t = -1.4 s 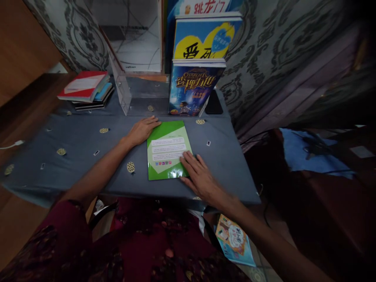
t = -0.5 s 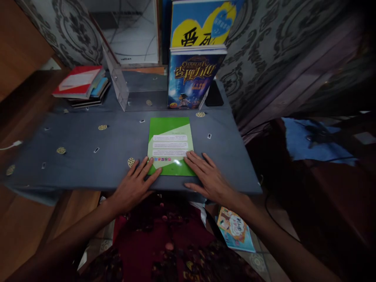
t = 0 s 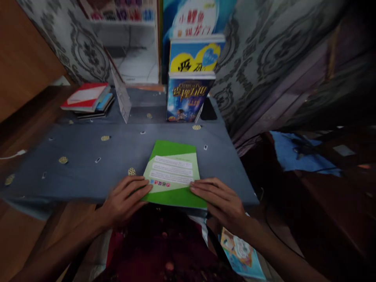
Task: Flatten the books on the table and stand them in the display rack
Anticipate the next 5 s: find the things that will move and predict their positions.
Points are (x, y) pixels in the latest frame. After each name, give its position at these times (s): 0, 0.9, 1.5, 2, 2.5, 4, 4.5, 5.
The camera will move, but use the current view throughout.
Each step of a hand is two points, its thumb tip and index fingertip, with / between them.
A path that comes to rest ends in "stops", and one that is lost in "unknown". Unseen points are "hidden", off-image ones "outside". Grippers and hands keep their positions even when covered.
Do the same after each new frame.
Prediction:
green children's picture book: (172, 172) (171, 122) (167, 148) stops
left hand: (143, 194)/(154, 184) (148, 131)/(151, 129) (150, 150)/(150, 138) (150, 138)/(149, 135) (150, 132)/(152, 128) (163, 134)/(169, 128) (177, 147)/(188, 145) (179, 169)/(194, 173)
right hand: (201, 195)/(189, 185) (184, 135)/(180, 138) (178, 148)/(183, 150) (181, 149)/(183, 141) (158, 137)/(152, 127) (184, 125)/(176, 119) stops

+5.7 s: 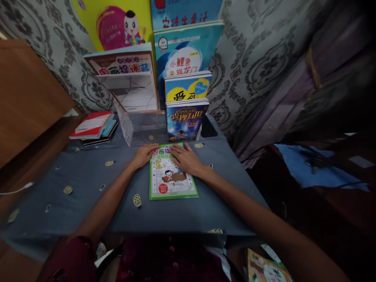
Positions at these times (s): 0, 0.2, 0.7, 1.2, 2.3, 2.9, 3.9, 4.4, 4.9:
left hand: (154, 150)/(161, 148) (153, 151)/(160, 148) (153, 151)/(160, 148) (155, 155)/(160, 153) (173, 151)/(181, 145) (173, 151)/(183, 144) (180, 152)/(184, 147) (181, 154)/(186, 150) (180, 156)/(187, 151)
right hand: (171, 158)/(166, 152) (156, 169)/(150, 163) (152, 212)/(142, 201) (174, 205)/(166, 189) (178, 155)/(174, 147) (179, 153)/(176, 145) (181, 159)/(179, 151) (184, 165)/(180, 156) (185, 168)/(181, 158)

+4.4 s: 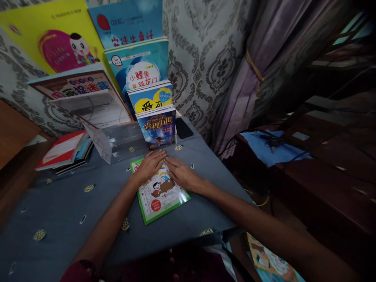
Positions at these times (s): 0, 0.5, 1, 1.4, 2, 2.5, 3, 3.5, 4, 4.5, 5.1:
left hand: (162, 161)/(167, 155) (162, 163)/(168, 157) (164, 165)/(169, 159) (165, 167)/(171, 163) (166, 172)/(173, 165) (166, 172)/(173, 165) (167, 171)/(172, 165) (165, 168)/(172, 162) (166, 172)/(173, 166) (168, 175)/(175, 169) (168, 177)/(175, 171)
right hand: (167, 172)/(162, 163) (168, 174)/(163, 165) (169, 175)/(163, 166) (172, 181)/(166, 171) (172, 180)/(166, 173) (172, 181)/(166, 174) (170, 188)/(166, 173) (169, 185)/(164, 170) (176, 200)/(168, 180) (175, 198)/(167, 180) (179, 198)/(170, 185)

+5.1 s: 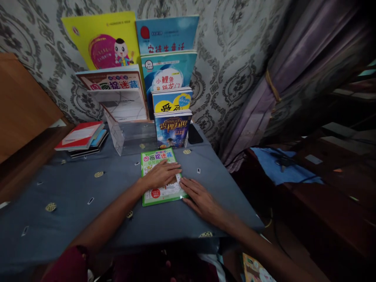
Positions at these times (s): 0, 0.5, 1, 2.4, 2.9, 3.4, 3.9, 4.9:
left hand: (175, 177)/(182, 173) (177, 181)/(183, 178) (179, 187)/(186, 183) (181, 198)/(188, 189) (182, 197)/(188, 186) (182, 196)/(187, 185) (178, 192)/(182, 185) (161, 176)/(166, 170)
right hand: (183, 198)/(176, 184) (185, 198)/(177, 189) (187, 199)/(178, 194) (187, 200)/(177, 197) (186, 199)/(178, 194) (186, 198)/(177, 193) (186, 201)/(178, 196) (182, 192)/(176, 185)

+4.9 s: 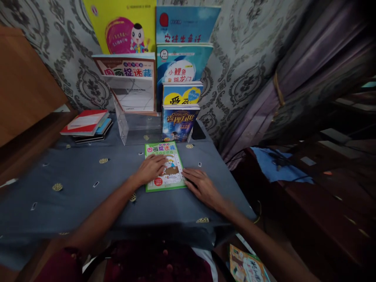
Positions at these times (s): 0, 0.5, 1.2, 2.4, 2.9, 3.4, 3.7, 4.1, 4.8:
green children's picture book: (164, 165) (165, 166) (164, 164) (166, 181) stops
left hand: (164, 166)/(169, 161) (149, 155)/(150, 148) (151, 150)/(153, 146) (141, 194)/(158, 189) (151, 169)/(151, 159) (152, 167)/(157, 160) (155, 164)/(157, 162) (168, 162)/(176, 157) (170, 162)/(177, 160)
right hand: (185, 181)/(178, 174) (174, 155)/(171, 149) (175, 153)/(176, 145) (187, 187)/(174, 183) (174, 179)/(168, 171) (158, 172)/(156, 159) (167, 164)/(167, 153) (177, 157)/(170, 149) (179, 164)/(171, 153)

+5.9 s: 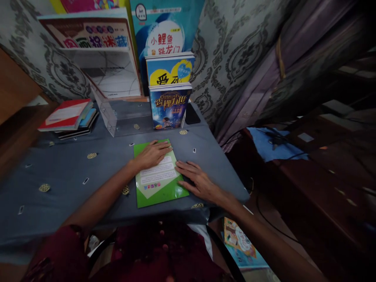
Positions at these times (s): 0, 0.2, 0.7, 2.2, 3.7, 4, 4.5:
left hand: (163, 154)/(172, 150) (167, 162)/(177, 160) (168, 161)/(177, 158) (165, 163)/(175, 160) (170, 180)/(177, 172) stops
right hand: (179, 182)/(171, 168) (180, 199)/(173, 170) (179, 197)/(172, 171) (175, 176)/(172, 172) (180, 179)/(173, 175) stops

